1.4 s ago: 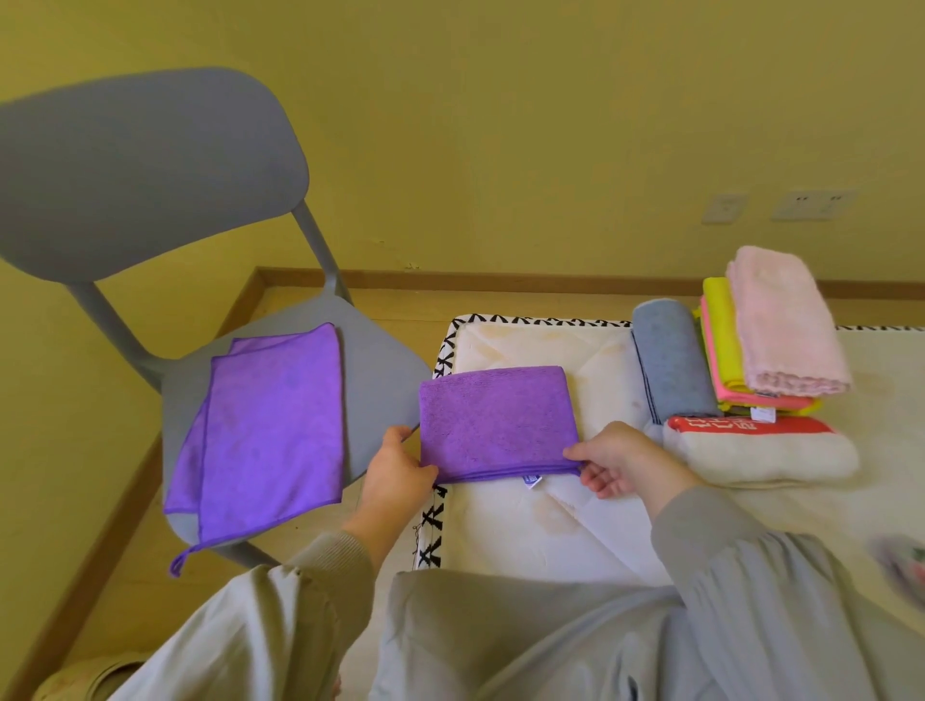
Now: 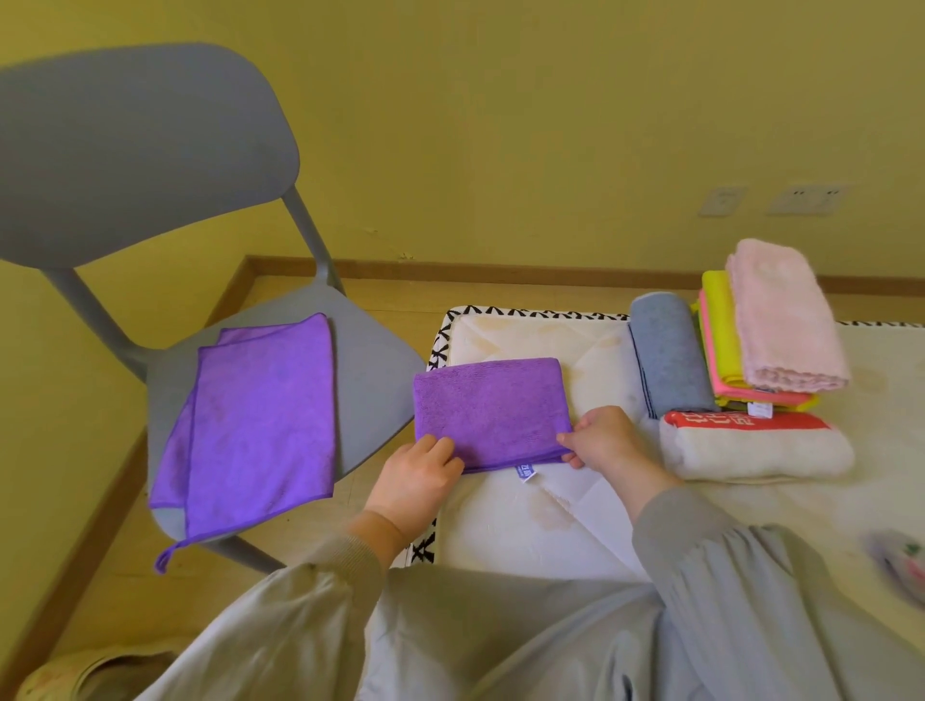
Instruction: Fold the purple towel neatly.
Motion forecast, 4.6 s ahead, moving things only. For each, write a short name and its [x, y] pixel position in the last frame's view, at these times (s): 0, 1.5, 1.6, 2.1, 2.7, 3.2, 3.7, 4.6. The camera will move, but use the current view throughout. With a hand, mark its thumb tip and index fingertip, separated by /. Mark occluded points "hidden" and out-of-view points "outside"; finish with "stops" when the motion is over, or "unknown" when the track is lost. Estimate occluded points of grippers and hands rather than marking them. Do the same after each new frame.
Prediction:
purple towel: [490, 415] [502, 421] [501, 421] [505, 423] [506, 426] [509, 421] [505, 426] [503, 473]
left hand: [415, 495]/[436, 487] [406, 403]/[427, 405] [410, 407]/[429, 406] [438, 411]/[424, 386] [494, 441]/[485, 392] [493, 443]/[482, 396] [484, 411]/[480, 334] [464, 431]/[473, 432]
right hand: [561, 436]/[572, 442] [491, 421]/[505, 381] [491, 422]/[505, 381] [484, 436]/[500, 385] [560, 404]/[585, 384] [555, 407]/[559, 412] [530, 412]/[532, 392] [533, 447]/[521, 439]

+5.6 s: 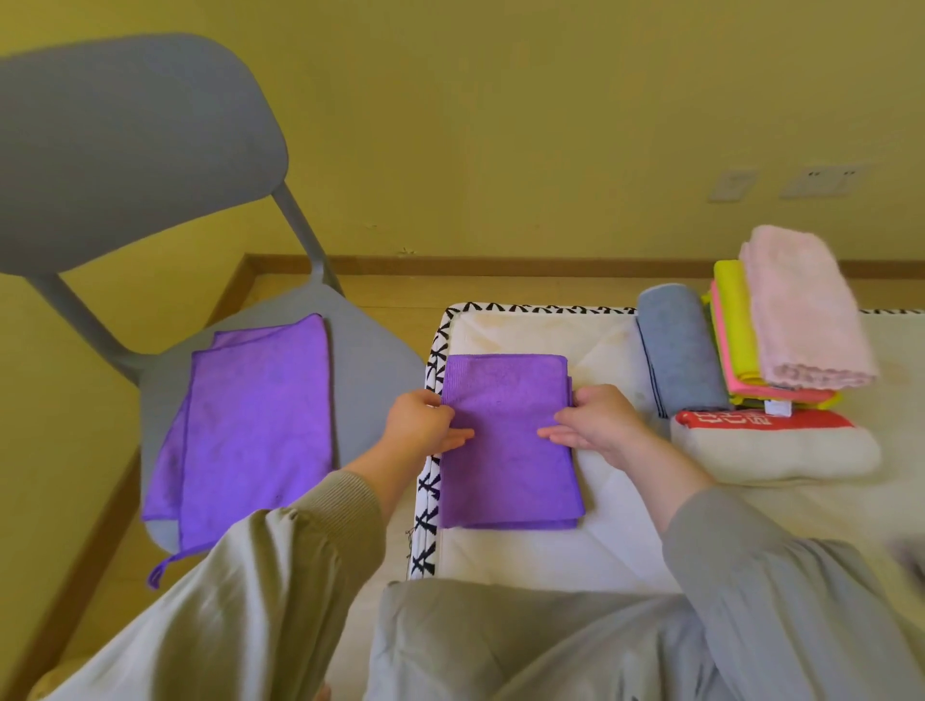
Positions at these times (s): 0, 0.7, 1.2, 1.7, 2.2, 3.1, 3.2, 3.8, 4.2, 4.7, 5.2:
purple towel: [507, 441] [513, 434] [513, 442] [499, 449] [514, 448] [510, 452] [521, 452] [519, 461] [527, 462] [518, 459] [617, 256]
left hand: [444, 412]/[446, 401] [476, 413]/[477, 396] [442, 442]/[454, 430] [449, 479]/[455, 475] [433, 506]/[460, 496] [489, 438]/[488, 402] [502, 446]/[495, 392] [502, 472]/[489, 429] [504, 465]/[494, 416] [508, 465]/[498, 403] [521, 427]/[509, 376]
right hand: [561, 420]/[553, 411] [553, 430]/[555, 425] [577, 427]/[567, 418] [569, 456]/[557, 467] [602, 477]/[574, 476] [531, 429]/[526, 392] [550, 404]/[564, 360] [537, 448]/[551, 409] [542, 418]/[562, 446] [521, 437]/[537, 436] [618, 291]/[624, 277]

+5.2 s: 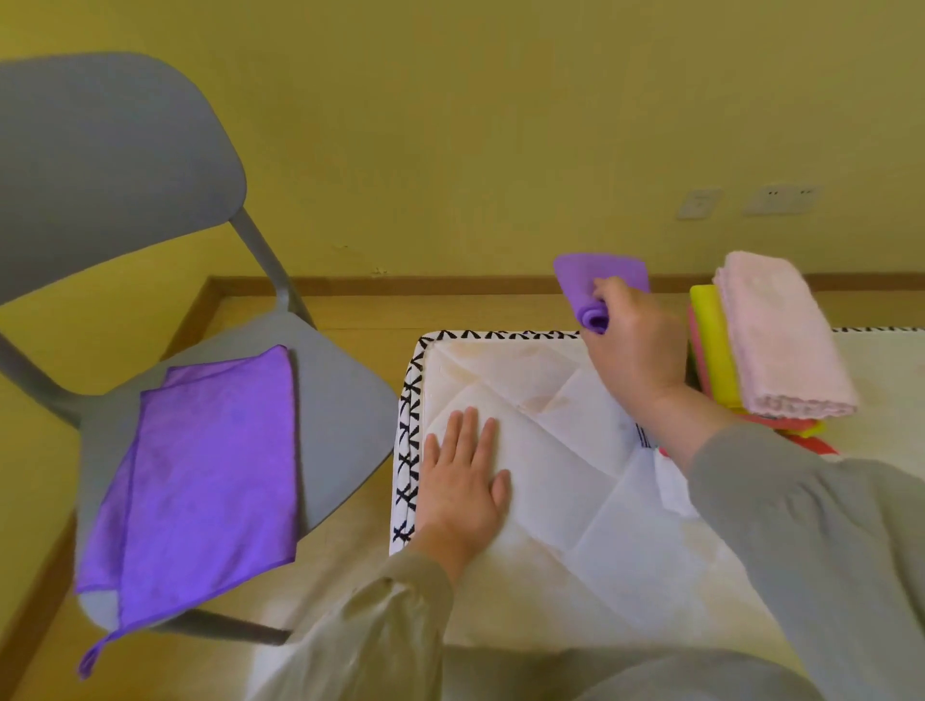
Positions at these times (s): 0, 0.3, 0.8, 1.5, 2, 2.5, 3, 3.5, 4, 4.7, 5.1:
purple towel: [593, 282] [580, 367] [581, 375] [599, 398] stops
purple towel: [202, 481] [202, 481] [202, 481] [203, 472] [213, 474] [354, 488] [420, 463] [423, 544] [304, 512] outside [386, 617]
left hand: [501, 464]/[488, 408] [503, 464]/[489, 411] [506, 465]/[491, 410] [248, 567]/[260, 480] [282, 506]/[270, 532] [307, 368]/[347, 385] [274, 306]/[214, 377] outside outside outside [97, 415]/[158, 438]
right hand: [596, 321]/[602, 307] [578, 440]/[570, 427] [537, 432]/[562, 380] [364, 518]/[391, 464] [376, 503]/[396, 461] [344, 459]/[369, 447] [567, 210]/[542, 231] [708, 293]/[674, 288] [603, 304]/[678, 305] unknown

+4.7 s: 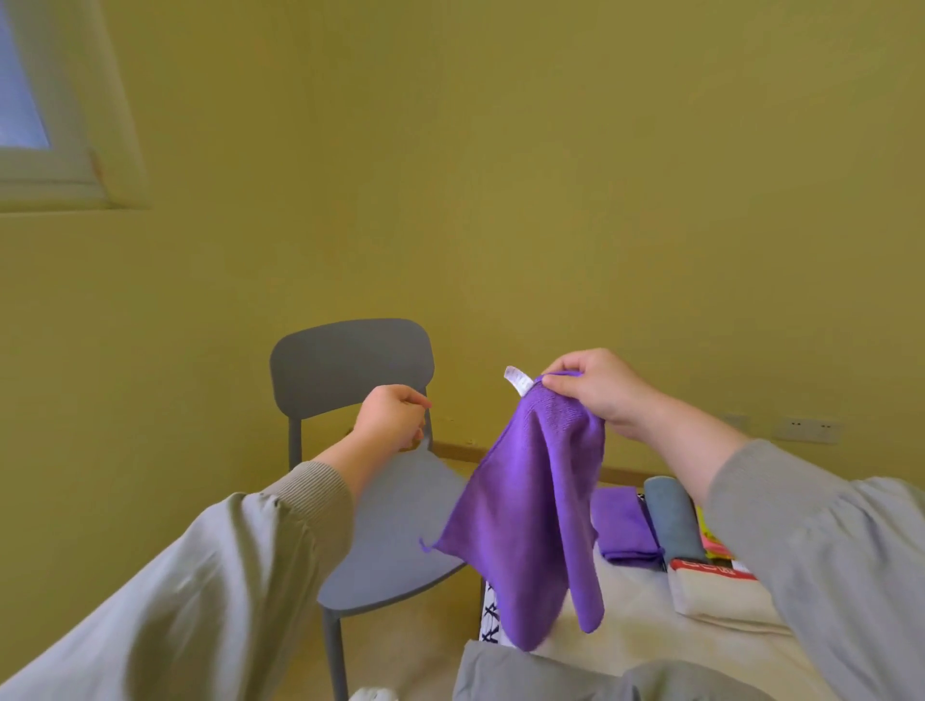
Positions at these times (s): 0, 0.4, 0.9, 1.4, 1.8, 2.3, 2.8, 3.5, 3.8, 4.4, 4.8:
purple towel: [532, 506] [524, 508] [505, 442] [555, 519] [526, 487] [510, 495] [527, 527] [535, 562] [537, 532] [542, 567] [541, 571]
left hand: [407, 410]/[428, 410] [488, 421]/[496, 428] [463, 422]/[468, 432] [439, 441]/[430, 440] [424, 395]/[427, 416] [409, 382]/[414, 405] [429, 387]/[432, 403] [454, 453]/[463, 457] [468, 434]/[475, 436] [457, 569]/[473, 561] [453, 610]/[474, 595]
right hand: [541, 380]/[539, 388] [565, 363]/[544, 354] [559, 378]/[537, 349] [608, 362]/[615, 387] [607, 362]/[628, 394] [604, 378]/[616, 407] [613, 378]/[622, 397] [601, 462]/[602, 475] [601, 440]/[591, 446] [626, 592]/[618, 584] [636, 608]/[635, 597]

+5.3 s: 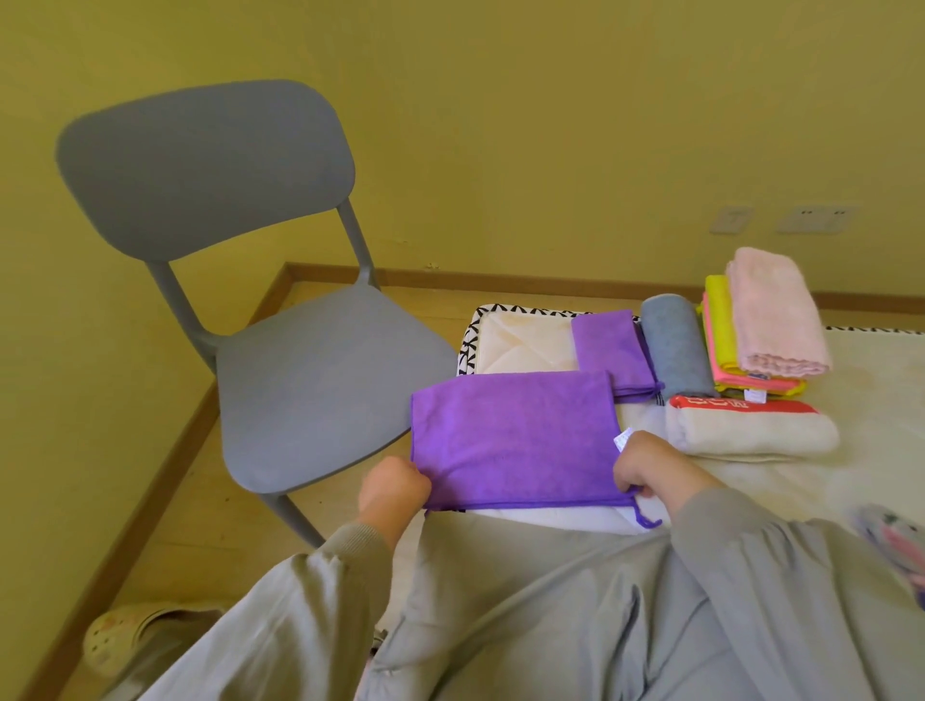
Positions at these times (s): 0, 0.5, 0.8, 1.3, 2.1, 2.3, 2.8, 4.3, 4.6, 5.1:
purple towel: [516, 439] [523, 438] [521, 440] [522, 440] [520, 431] [530, 409] [552, 373] [497, 390] [516, 377] [544, 402]
left hand: [405, 481]/[412, 483] [544, 450]/[539, 407] [550, 462]/[542, 416] [549, 463]/[542, 416] [540, 449]/[529, 412] [511, 407]/[499, 373] [493, 317]/[472, 233] [377, 158]/[373, 218] [345, 210]/[389, 216] [417, 248]/[443, 256]
right hand: [629, 480]/[633, 472] [589, 443]/[602, 456] [582, 406]/[593, 436] [643, 434]/[609, 437] [585, 418]/[583, 412] [582, 372]/[573, 357] [558, 268]/[521, 269] [608, 207]/[626, 214] [623, 186]/[637, 192] [615, 247]/[617, 244]

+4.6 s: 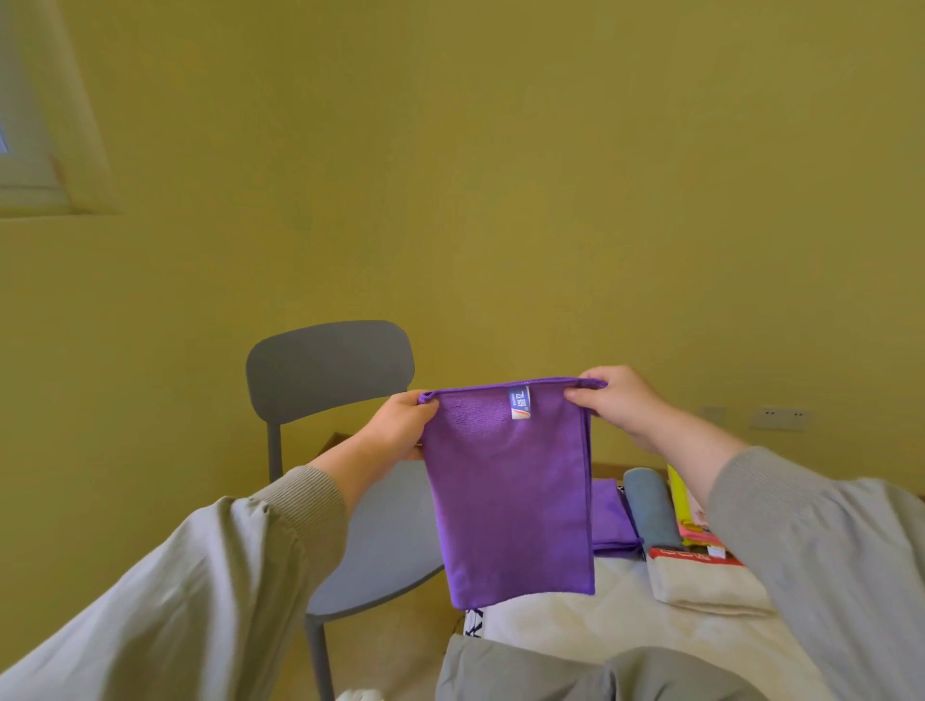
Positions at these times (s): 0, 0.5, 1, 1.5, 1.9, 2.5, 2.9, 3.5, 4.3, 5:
purple towel: [515, 491] [535, 519] [515, 539] [514, 551] [515, 561] [514, 569] [515, 574] [515, 583] [535, 608] [535, 593]
left hand: [435, 402]/[455, 406] [463, 422]/[477, 426] [468, 469]/[477, 477] [465, 487]/[468, 494] [457, 539]/[471, 524] [464, 588]/[477, 574] [462, 607]/[476, 601] [463, 600]/[459, 596] [481, 564]/[469, 563] [490, 548]/[490, 529]
right hand: [564, 397]/[568, 400] [573, 427]/[573, 425] [565, 480]/[570, 489] [555, 478]/[550, 488] [557, 548]/[554, 537] [572, 600]/[563, 581] [574, 612]/[565, 597] [555, 595]/[573, 602] [562, 562]/[577, 581] [576, 535]/[576, 526]

